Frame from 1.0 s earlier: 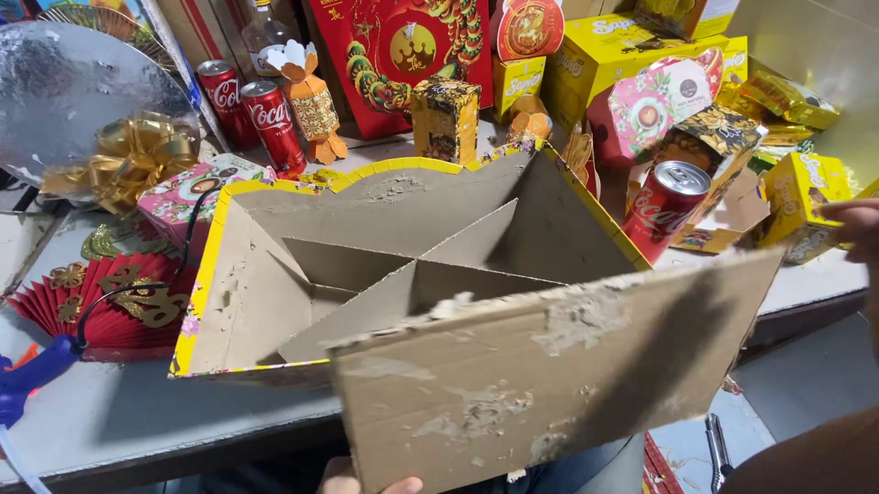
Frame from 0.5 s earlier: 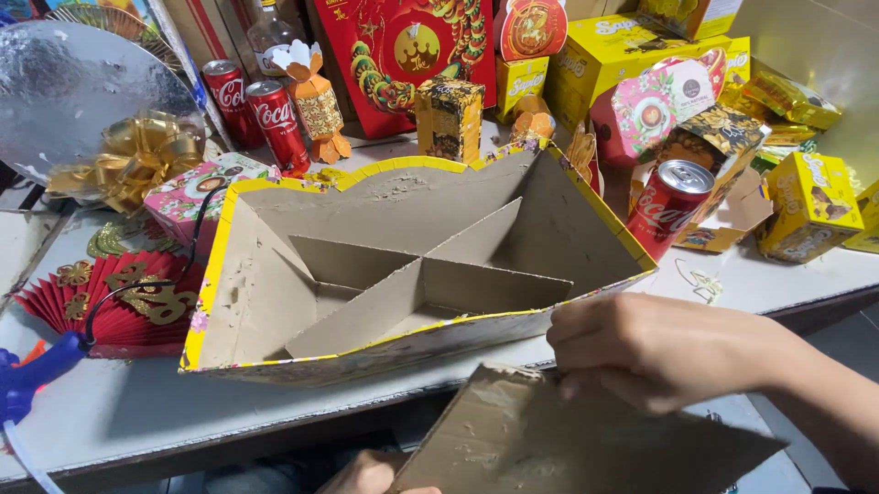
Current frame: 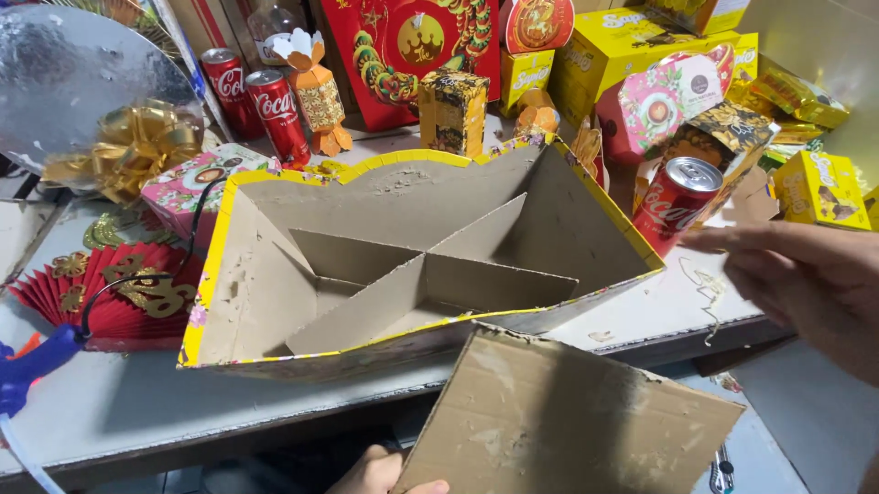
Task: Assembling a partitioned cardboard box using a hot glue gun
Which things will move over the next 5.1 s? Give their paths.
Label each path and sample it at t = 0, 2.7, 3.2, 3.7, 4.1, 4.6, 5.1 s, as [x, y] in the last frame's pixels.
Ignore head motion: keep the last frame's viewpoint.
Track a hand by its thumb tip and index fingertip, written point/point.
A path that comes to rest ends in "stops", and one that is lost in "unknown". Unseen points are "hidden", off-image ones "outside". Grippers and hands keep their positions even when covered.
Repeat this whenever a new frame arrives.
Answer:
brown cardboard sheet with torn patches: [566, 423] [542, 404] [543, 408] [547, 241] [557, 246] [535, 253] [478, 248]
right hand: [746, 247]/[683, 231] [652, 285]/[641, 310] [649, 294]/[654, 325] [861, 399]/[808, 406] [594, 394]/[588, 420] [622, 379]/[605, 371] [843, 340]/[791, 395]

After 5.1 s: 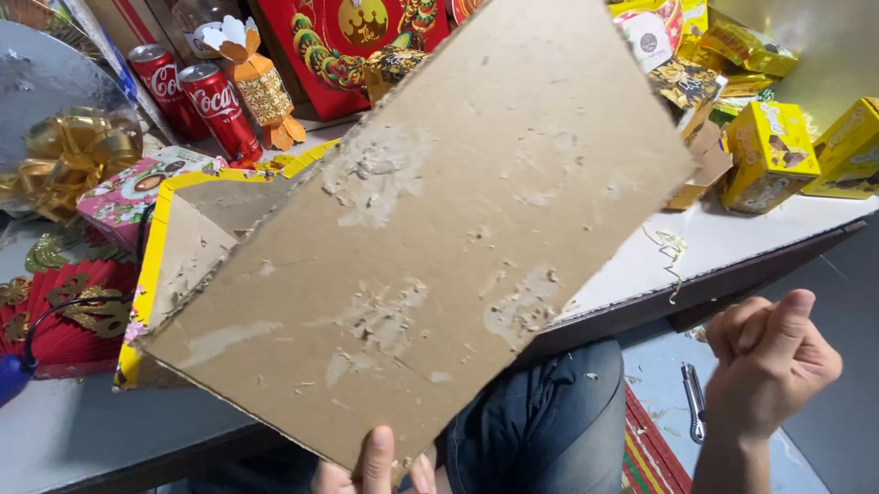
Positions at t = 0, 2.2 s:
brown cardboard sheet with torn patches: [433, 233] [511, 230]
right hand: [786, 289]/[743, 348] [621, 323]/[608, 294]

